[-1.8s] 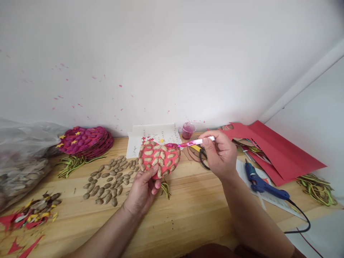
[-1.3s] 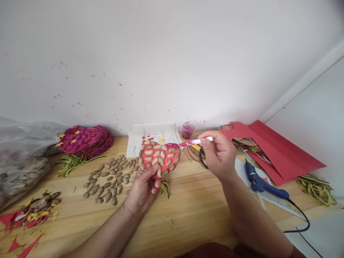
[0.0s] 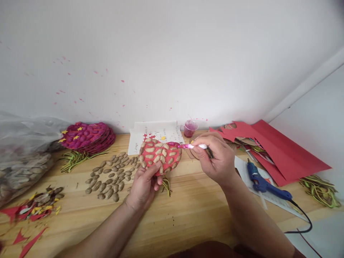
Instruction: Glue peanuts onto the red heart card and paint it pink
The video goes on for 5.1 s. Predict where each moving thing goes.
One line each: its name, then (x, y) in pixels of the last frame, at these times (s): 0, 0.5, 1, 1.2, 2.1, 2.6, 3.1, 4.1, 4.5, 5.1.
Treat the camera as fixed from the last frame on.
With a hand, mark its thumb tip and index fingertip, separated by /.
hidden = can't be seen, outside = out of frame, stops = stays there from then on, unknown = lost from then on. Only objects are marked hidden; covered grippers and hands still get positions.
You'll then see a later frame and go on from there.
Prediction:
red heart card covered with peanuts: (161, 156) (160, 156) (160, 156) (160, 156) (163, 157) (163, 157) (163, 157) (166, 161) stops
white paintbrush with pink stains: (190, 146) (190, 146) (192, 145) (194, 144) (200, 140) (199, 140) (203, 140) (207, 140) stops
left hand: (165, 163)/(158, 171) (164, 162)/(158, 169) (164, 162)/(157, 170) (163, 162)/(157, 170) (164, 166)/(158, 170) (162, 163)/(158, 170) (159, 164)/(158, 167) (160, 169)/(159, 177) stops
right hand: (195, 146)/(192, 146) (197, 146)/(193, 146) (199, 144)/(196, 145) (201, 143)/(198, 143) (209, 136)/(205, 137) (209, 136)/(205, 136) (215, 135)/(209, 137) (223, 132)/(215, 135) stops

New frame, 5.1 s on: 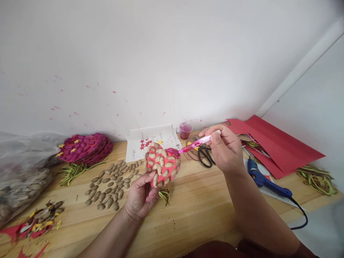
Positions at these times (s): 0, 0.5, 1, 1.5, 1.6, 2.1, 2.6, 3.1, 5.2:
red heart card covered with peanuts: (162, 165) (162, 164) (159, 160) (157, 161) (156, 161) (155, 159) (157, 159) (157, 159) hidden
white paintbrush with pink stains: (199, 142) (199, 142) (203, 138) (200, 138) (201, 138) (199, 138) (189, 144) (184, 147) (173, 157)
left hand: (156, 173)/(155, 181) (156, 172)/(154, 182) (164, 171)/(165, 173) (165, 171)/(164, 173) (164, 171)/(164, 173) (163, 170)/(163, 173) (165, 168)/(159, 176) (164, 168)/(158, 175) unknown
right hand: (213, 132)/(206, 136) (212, 133)/(205, 136) (216, 131)/(210, 133) (212, 132)/(206, 135) (213, 132)/(207, 134) (211, 133)/(205, 134) (196, 142)/(193, 142) (190, 146)/(187, 146) (176, 158)/(171, 158)

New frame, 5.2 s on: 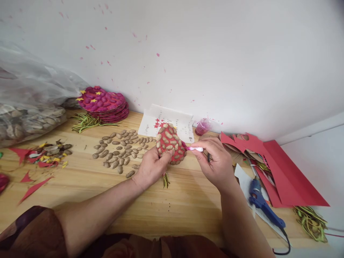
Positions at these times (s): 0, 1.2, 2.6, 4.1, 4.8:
white paintbrush with pink stains: (193, 148) (192, 146) (196, 144) (209, 122) (218, 124)
right hand: (195, 150)/(191, 148) (193, 149)/(194, 147) (198, 146)/(199, 145) (207, 120)/(208, 124) (220, 119)/(219, 121)

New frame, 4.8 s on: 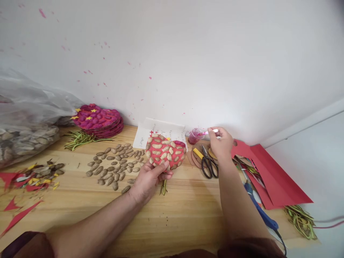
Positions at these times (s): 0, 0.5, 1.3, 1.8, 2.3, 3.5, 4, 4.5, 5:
red heart card covered with peanuts: (166, 153) (166, 152) (169, 154) (168, 153) (170, 154) (171, 154) (170, 155) (172, 157) (172, 158)
white paintbrush with pink stains: (207, 133) (210, 151) (211, 151) (212, 153) (213, 152) stops
left hand: (173, 162)/(168, 161) (173, 162)/(166, 164) (174, 166)/(167, 167) (172, 164)/(166, 166) (174, 165)/(167, 169) (172, 165)/(167, 170) (168, 164)/(165, 166) stops
right hand: (209, 128)/(208, 130) (223, 147)/(217, 150) (223, 148)/(217, 150) (223, 149)/(217, 151) (228, 149)/(220, 150) stops

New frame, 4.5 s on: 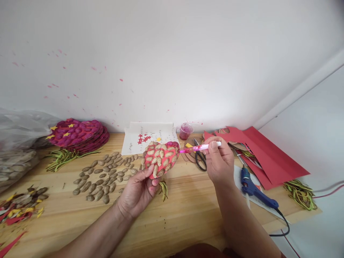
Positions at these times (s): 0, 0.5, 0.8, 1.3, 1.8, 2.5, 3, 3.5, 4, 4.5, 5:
red heart card covered with peanuts: (160, 158) (161, 159) (162, 159) (160, 158) (160, 158) (158, 159) (154, 155) (153, 154) (152, 154) (154, 156) (156, 157)
white paintbrush with pink stains: (200, 148) (201, 147) (201, 146) (202, 146) (201, 145) (198, 148) (195, 151) (189, 154) (191, 153) (193, 151) (195, 149)
right hand: (212, 141)/(207, 144) (213, 141)/(207, 144) (214, 140)/(208, 142) (215, 141)/(208, 144) (214, 141)/(207, 143) (209, 144)/(203, 146) (201, 150)/(199, 149) (193, 154)/(191, 153) (194, 153)/(192, 152) (199, 150)/(196, 149) (204, 145)/(200, 147)

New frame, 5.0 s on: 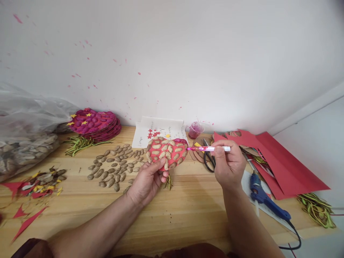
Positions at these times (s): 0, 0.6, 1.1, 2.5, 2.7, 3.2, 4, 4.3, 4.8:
white paintbrush with pink stains: (208, 148) (207, 150) (206, 150) (202, 152) (204, 151) (202, 153) (201, 153) (199, 154) (197, 156)
left hand: (168, 158)/(164, 165) (170, 159)/(165, 166) (171, 160)/(166, 167) (172, 162)/(166, 167) (173, 162)/(166, 166) (175, 164)/(168, 168) (173, 166)/(173, 165) (173, 167)/(171, 169) (174, 166)/(169, 169)
right hand: (219, 145)/(214, 147) (215, 148)/(212, 149) (214, 147)/(211, 149) (206, 152)/(205, 152) (207, 151)/(206, 151) (205, 152)/(203, 153) (202, 153)/(201, 154) (200, 154)/(199, 155) (197, 155)/(197, 157)

